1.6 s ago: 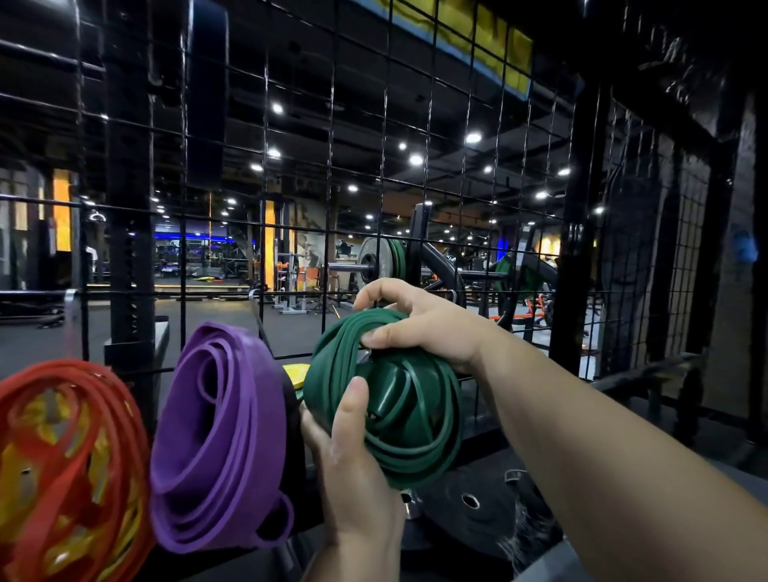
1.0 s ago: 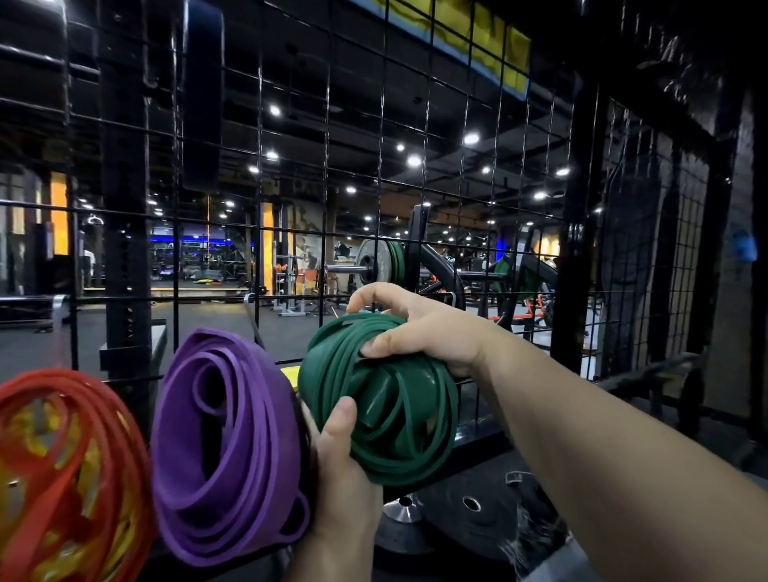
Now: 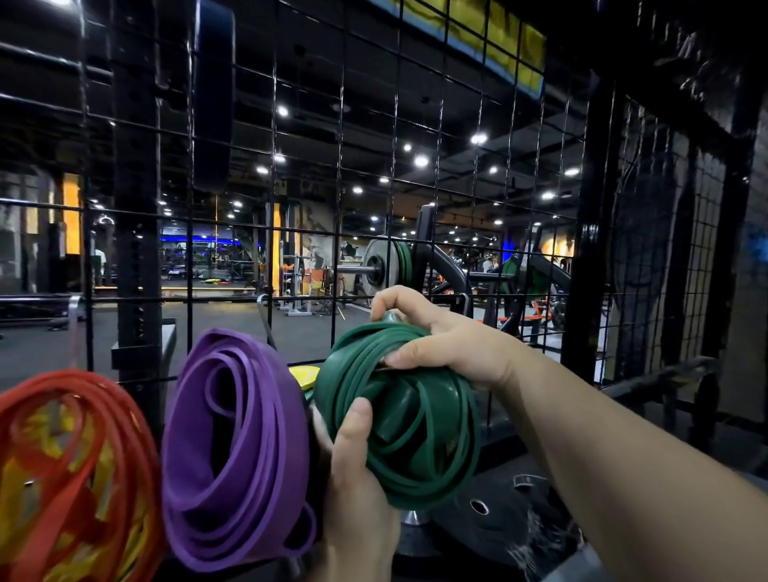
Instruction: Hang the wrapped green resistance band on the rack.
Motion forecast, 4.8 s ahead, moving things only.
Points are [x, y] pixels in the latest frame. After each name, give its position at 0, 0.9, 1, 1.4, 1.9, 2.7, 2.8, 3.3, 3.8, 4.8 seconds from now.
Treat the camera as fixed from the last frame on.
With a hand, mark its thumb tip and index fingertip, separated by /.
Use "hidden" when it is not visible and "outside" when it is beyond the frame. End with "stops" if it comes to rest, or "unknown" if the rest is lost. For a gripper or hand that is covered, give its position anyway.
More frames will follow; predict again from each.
coiled dark green resistance band: [400, 415] [416, 396] [416, 399] [412, 402] [411, 399] [414, 417] [415, 419] [413, 430] stops
left hand: [385, 404]/[379, 358] [401, 388]/[357, 339] [393, 391]/[354, 343] [387, 371]/[357, 354] [382, 359]/[354, 353] [393, 375]/[363, 357] [393, 376]/[361, 361] [388, 385]/[381, 380] [375, 403]/[364, 394] [391, 407]/[363, 402]
right hand: [386, 359]/[371, 319] [413, 351]/[384, 297] [413, 353]/[391, 309] [408, 344]/[393, 320] [406, 339]/[389, 319] [414, 358]/[388, 324] [411, 356]/[389, 319] [406, 381]/[405, 323] [399, 388]/[400, 344] [408, 403]/[405, 352]

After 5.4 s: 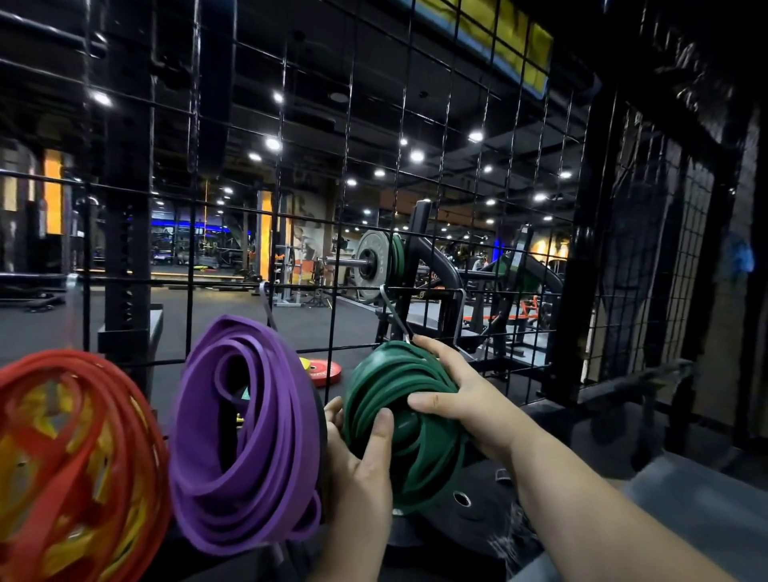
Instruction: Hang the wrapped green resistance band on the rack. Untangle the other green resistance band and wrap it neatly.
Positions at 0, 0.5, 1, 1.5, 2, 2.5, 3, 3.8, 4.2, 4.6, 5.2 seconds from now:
left hand: [389, 401]/[349, 391] [382, 435]/[336, 406] [412, 506]/[366, 493] outside outside outside outside outside outside outside outside
right hand: [409, 407]/[408, 343] [419, 405]/[433, 365] [475, 440]/[463, 431] outside outside outside outside outside unknown

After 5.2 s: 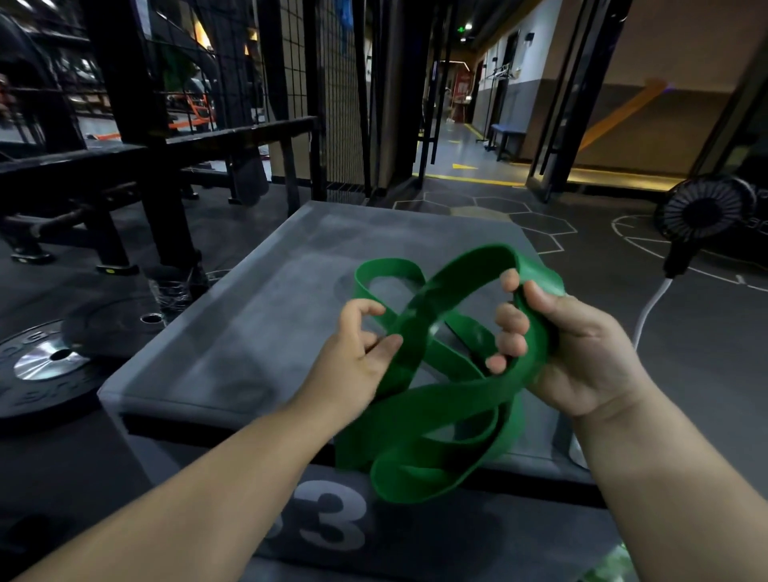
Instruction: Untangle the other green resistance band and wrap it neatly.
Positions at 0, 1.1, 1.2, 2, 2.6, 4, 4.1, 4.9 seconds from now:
wide bright green resistance band: [444, 384] [462, 366] [463, 362] [484, 360] [471, 349] [427, 376] [437, 386] [442, 354]
left hand: [398, 330]/[388, 322] [371, 315]/[367, 306] [365, 293]/[354, 290] [393, 364]/[403, 370] [365, 406]/[352, 364] [446, 339]/[433, 314] [433, 345]/[431, 328] [407, 330]/[395, 275]
right hand: [514, 286]/[493, 282] [532, 318]/[508, 318] [538, 327]/[517, 328] [547, 319]/[514, 284] [556, 306]/[520, 290] [429, 382]/[422, 329] [420, 354]/[423, 345] [468, 404]/[446, 351]

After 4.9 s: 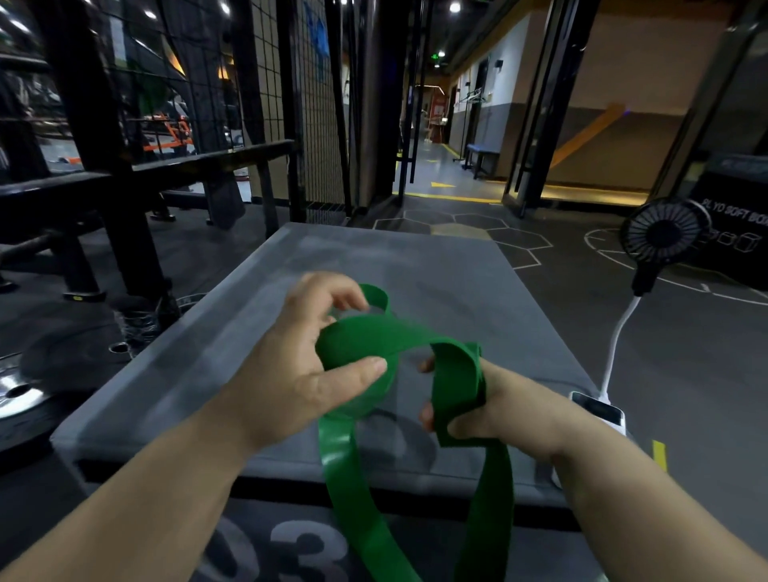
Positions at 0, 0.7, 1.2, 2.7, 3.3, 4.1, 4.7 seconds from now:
wide bright green resistance band: [414, 390] [384, 438] [403, 450] [498, 411] [514, 398] [490, 401] [416, 433]
left hand: [378, 365]/[364, 308] [372, 347]/[365, 380] [392, 375]/[383, 398] [426, 383]/[407, 390] [389, 390]/[389, 381] [435, 432]/[459, 424] [422, 393]/[446, 382]
right hand: [447, 435]/[422, 379] [414, 486]/[356, 466] [431, 401]/[401, 404] [560, 296]/[528, 273] [625, 275]/[611, 263] [533, 338]/[546, 271] [435, 358]/[408, 324]

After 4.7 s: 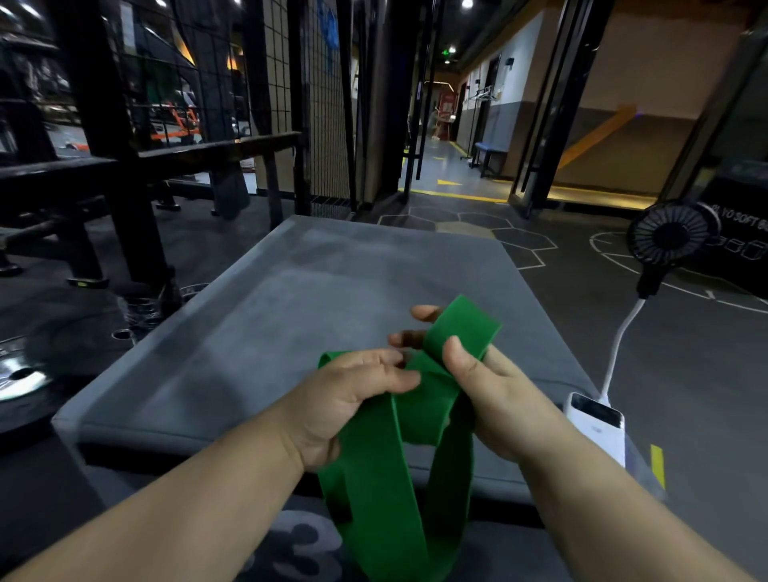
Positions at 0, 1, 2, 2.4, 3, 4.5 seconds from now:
wide bright green resistance band: [414, 426] [446, 403] [457, 412] [406, 431] [487, 426] [525, 366]
left hand: [422, 387]/[447, 377] [451, 428]/[462, 394] [357, 301]/[374, 312] [346, 315]/[345, 341] [443, 376]/[466, 397] [433, 438]/[437, 410]
right hand: [436, 352]/[410, 318] [467, 323]/[483, 351] [440, 379]/[430, 411] [476, 430]/[433, 457] [492, 378]/[451, 380] [541, 296]/[486, 251]

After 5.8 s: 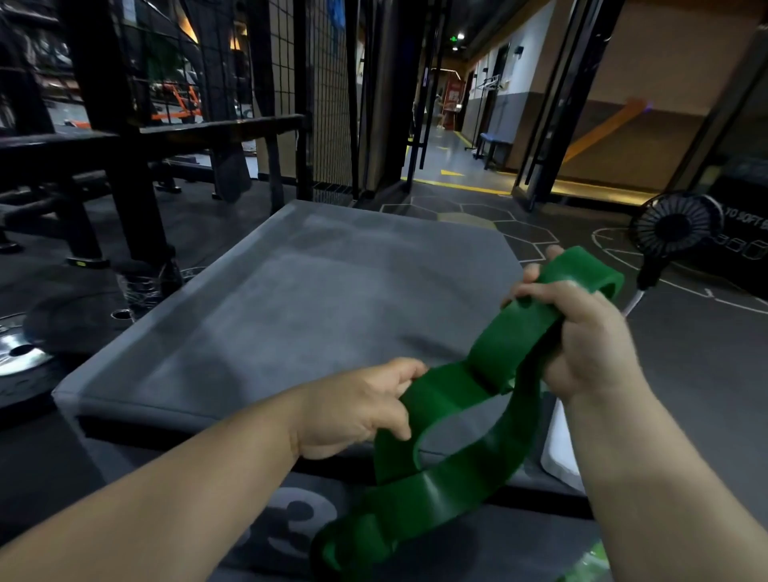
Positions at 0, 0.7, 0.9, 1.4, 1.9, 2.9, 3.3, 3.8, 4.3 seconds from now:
wide bright green resistance band: [504, 378] [412, 399] [421, 398] [490, 358] [509, 357] [461, 372] [458, 384] [459, 390] [496, 404]
left hand: [419, 431]/[449, 389] [412, 329]/[372, 338] [410, 335]/[375, 345] [425, 413]/[430, 387] [433, 448]/[439, 441] [357, 322]/[348, 258] [366, 306]/[362, 285] [384, 311]/[380, 330] [439, 365]/[447, 369]
right hand: [518, 289]/[543, 247] [399, 363]/[390, 322] [400, 408]/[397, 358] [487, 292]/[511, 278] [520, 268]/[555, 259] [444, 335]/[455, 366] [454, 364]/[427, 386] [518, 345]/[473, 361] [527, 327]/[487, 327]

